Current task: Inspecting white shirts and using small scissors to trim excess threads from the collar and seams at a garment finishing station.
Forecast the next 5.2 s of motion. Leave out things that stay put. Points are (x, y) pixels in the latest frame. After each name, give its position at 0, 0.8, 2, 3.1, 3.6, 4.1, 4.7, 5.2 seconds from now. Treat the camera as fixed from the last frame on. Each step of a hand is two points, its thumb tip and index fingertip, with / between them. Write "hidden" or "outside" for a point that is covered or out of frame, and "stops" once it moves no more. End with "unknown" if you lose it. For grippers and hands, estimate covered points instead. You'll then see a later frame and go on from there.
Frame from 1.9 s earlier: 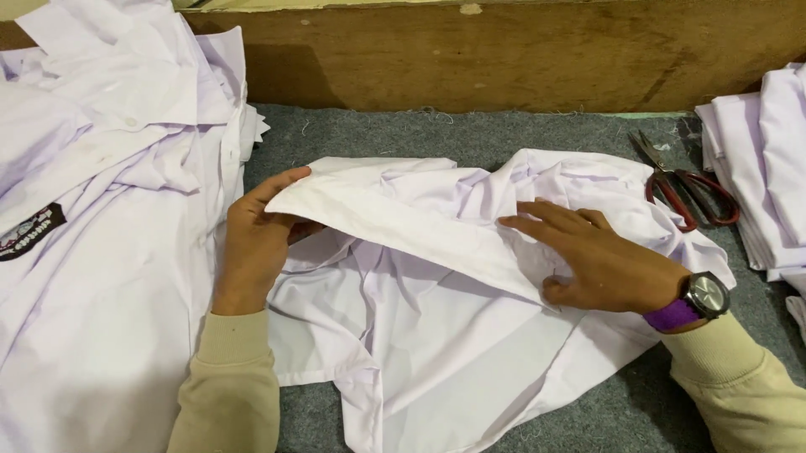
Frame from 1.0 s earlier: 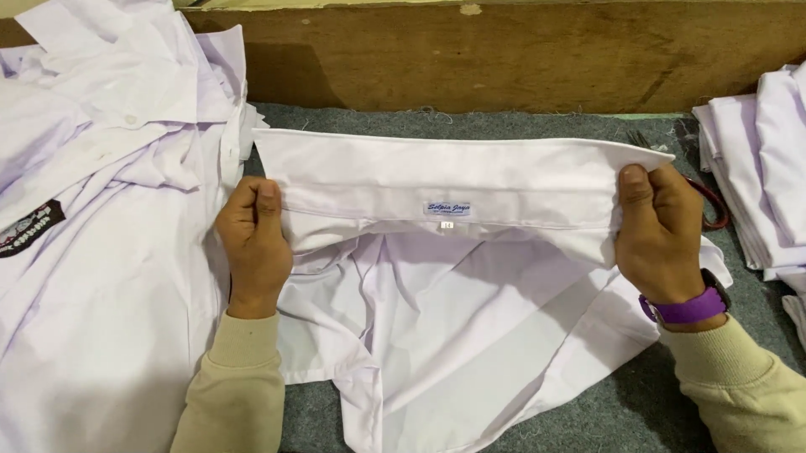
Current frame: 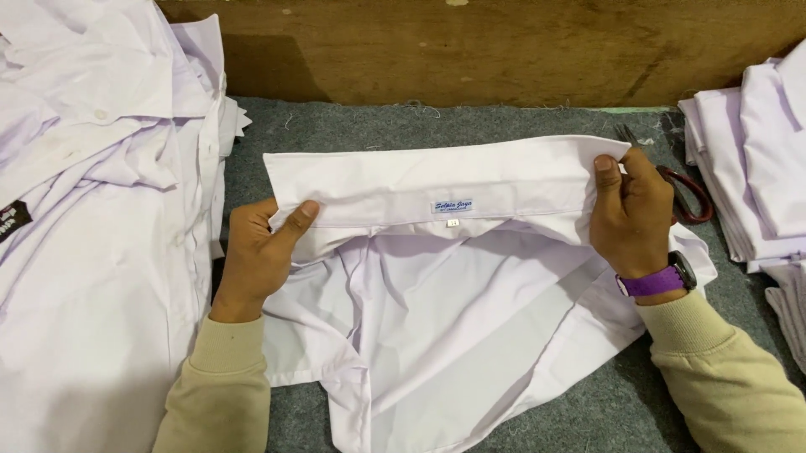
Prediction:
red-handled scissors: (670, 184) (670, 184) (679, 167) (490, 256) (545, 196) (601, 166) (636, 162) (642, 169)
left hand: (315, 203)/(286, 239) (411, 255)/(413, 216) (418, 238)/(416, 239) (409, 229)/(408, 233) (303, 184)/(282, 141) (318, 199)/(315, 181) (316, 191)/(304, 214) (329, 219)/(305, 264)
right hand: (604, 158)/(616, 191) (489, 244)/(492, 204) (665, 173)/(691, 158) (503, 278)/(494, 242) (550, 219)/(556, 180) (597, 187)/(618, 145) (625, 179)/(656, 146) (641, 168)/(665, 148)

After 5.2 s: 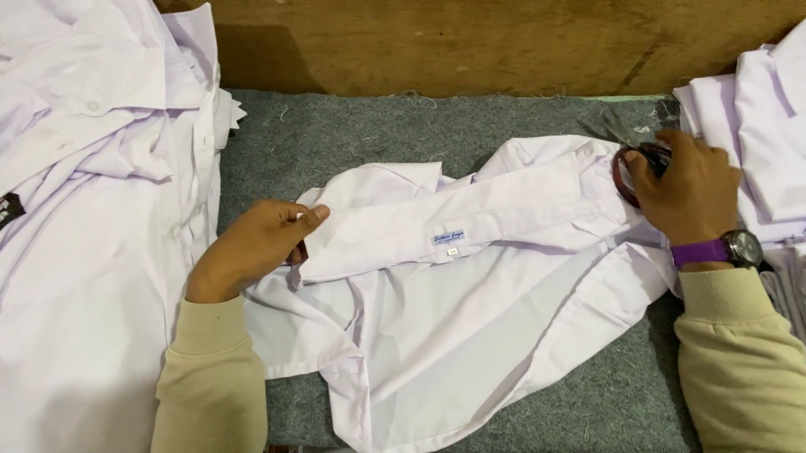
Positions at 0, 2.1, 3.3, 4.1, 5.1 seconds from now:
white collared shirt: (456, 287) outside (442, 300) stops
red-handled scissors: (636, 156) (626, 170) (626, 170) (613, 162) (585, 141)
left hand: (325, 210)/(303, 255) outside/(276, 417) (409, 204)/(395, 165) (344, 178)/(316, 129) (314, 192)/(323, 168)
right hand: (636, 155)/(659, 135) (748, 440)/(732, 442) (445, 206)/(449, 168) (606, 164)/(613, 148) (585, 172)/(593, 115)

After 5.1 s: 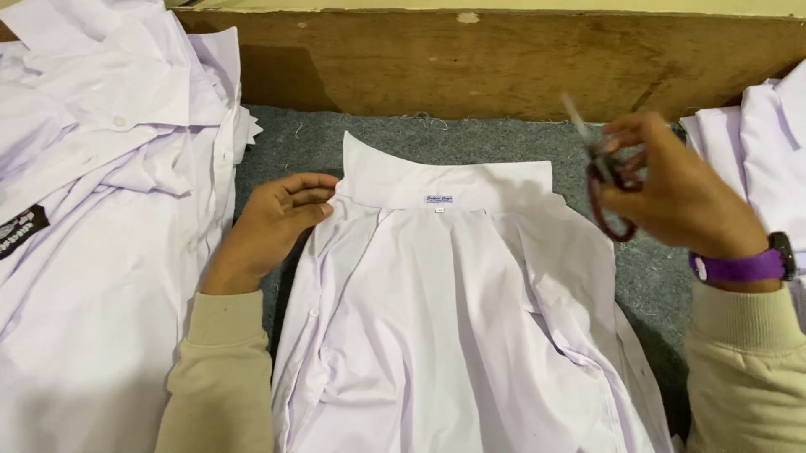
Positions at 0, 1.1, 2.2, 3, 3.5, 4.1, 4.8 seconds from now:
red-handled scissors: (601, 169) (444, 249) (447, 245) (444, 249) (442, 255) stops
left hand: (331, 209)/(340, 186) (362, 226)/(371, 224) (384, 267)/(387, 266) (383, 237)/(380, 240) (373, 233)/(376, 236) (378, 240)/(380, 227) (380, 233)/(375, 228)
right hand: (599, 197)/(608, 142) (449, 271)/(440, 234) (450, 264)/(441, 228) (449, 270)/(437, 235) (447, 274)/(434, 240) stops

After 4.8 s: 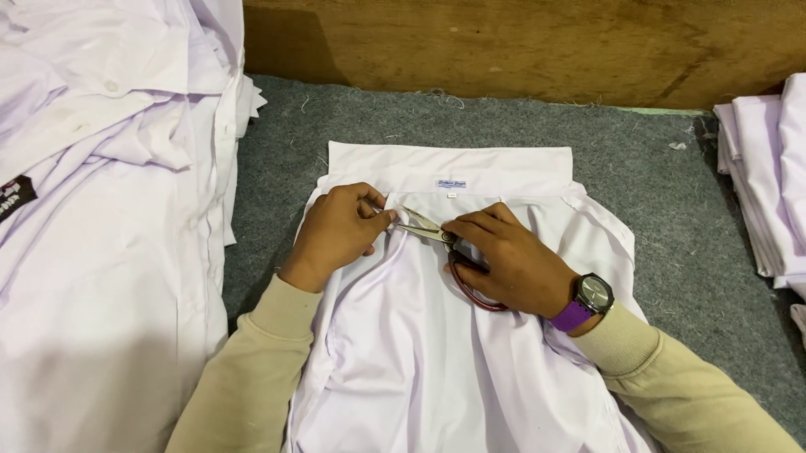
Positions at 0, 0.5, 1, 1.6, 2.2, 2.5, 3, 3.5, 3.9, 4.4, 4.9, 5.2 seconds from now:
red-handled scissors: (457, 247) (458, 245) (458, 241) (460, 238) (455, 259) (459, 258) (448, 273) (455, 251) (456, 249) (455, 248) (460, 243) (459, 235)
left hand: (391, 218)/(385, 212) (406, 225)/(385, 213) (425, 258)/(379, 226) (406, 291)/(411, 275) (391, 278)/(378, 245) (369, 276)/(355, 241) (338, 245)/(340, 252) (370, 238)/(384, 228) (387, 277)/(391, 265) (388, 263)/(387, 258) (373, 246)/(373, 251) (408, 265)/(403, 261)
right hand: (456, 266)/(444, 228) (458, 263)/(447, 226) (459, 261)/(448, 222) (461, 256)/(452, 217) (455, 256)/(432, 230) (449, 266)/(439, 236) (423, 303)/(433, 241) (446, 270)/(451, 225) (449, 266)/(453, 226) (450, 264)/(454, 228) (452, 266)/(462, 231) (434, 273)/(460, 230)

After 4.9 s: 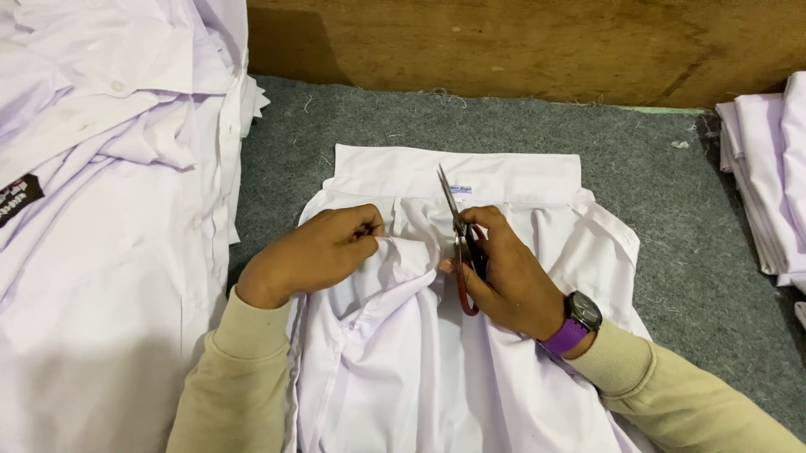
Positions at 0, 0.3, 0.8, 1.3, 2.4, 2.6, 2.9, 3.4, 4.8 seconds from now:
red-handled scissors: (462, 240) (462, 232) (472, 226) (486, 233) (468, 281) (474, 270) (477, 258) (470, 251) (469, 251)
left hand: (376, 243)/(376, 249) (411, 262)/(406, 258) (391, 236)/(390, 236) (400, 230)/(410, 237) (391, 195)/(401, 201) (400, 208)/(407, 198) (409, 236)/(413, 195) (394, 208)/(405, 203) (410, 221)/(388, 203)
right hand: (455, 263)/(465, 229) (436, 270)/(462, 227) (457, 250)/(480, 215) (466, 240)/(478, 210) (451, 305)/(456, 263) (452, 298)/(463, 254) (453, 282)/(465, 240) (447, 274)/(464, 236) (451, 269)/(463, 235)

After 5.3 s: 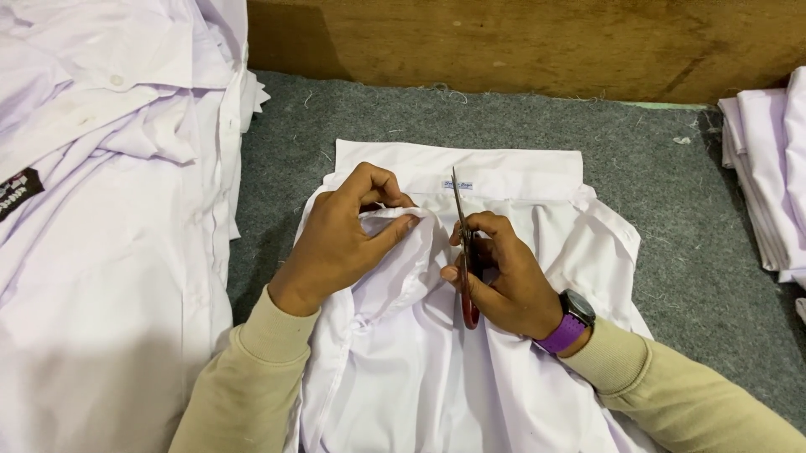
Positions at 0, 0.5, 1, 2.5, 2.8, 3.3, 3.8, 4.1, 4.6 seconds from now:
left hand: (412, 221)/(394, 198) (399, 215)/(407, 195) (352, 169)/(356, 168) (341, 196)/(320, 179) (341, 196)/(320, 178) (343, 196)/(321, 179) (332, 190)/(316, 178) (312, 190)/(317, 189) (339, 174)/(336, 172)
right hand: (451, 267)/(463, 233) (450, 266)/(462, 233) (448, 266)/(461, 233) (442, 278)/(444, 245) stops

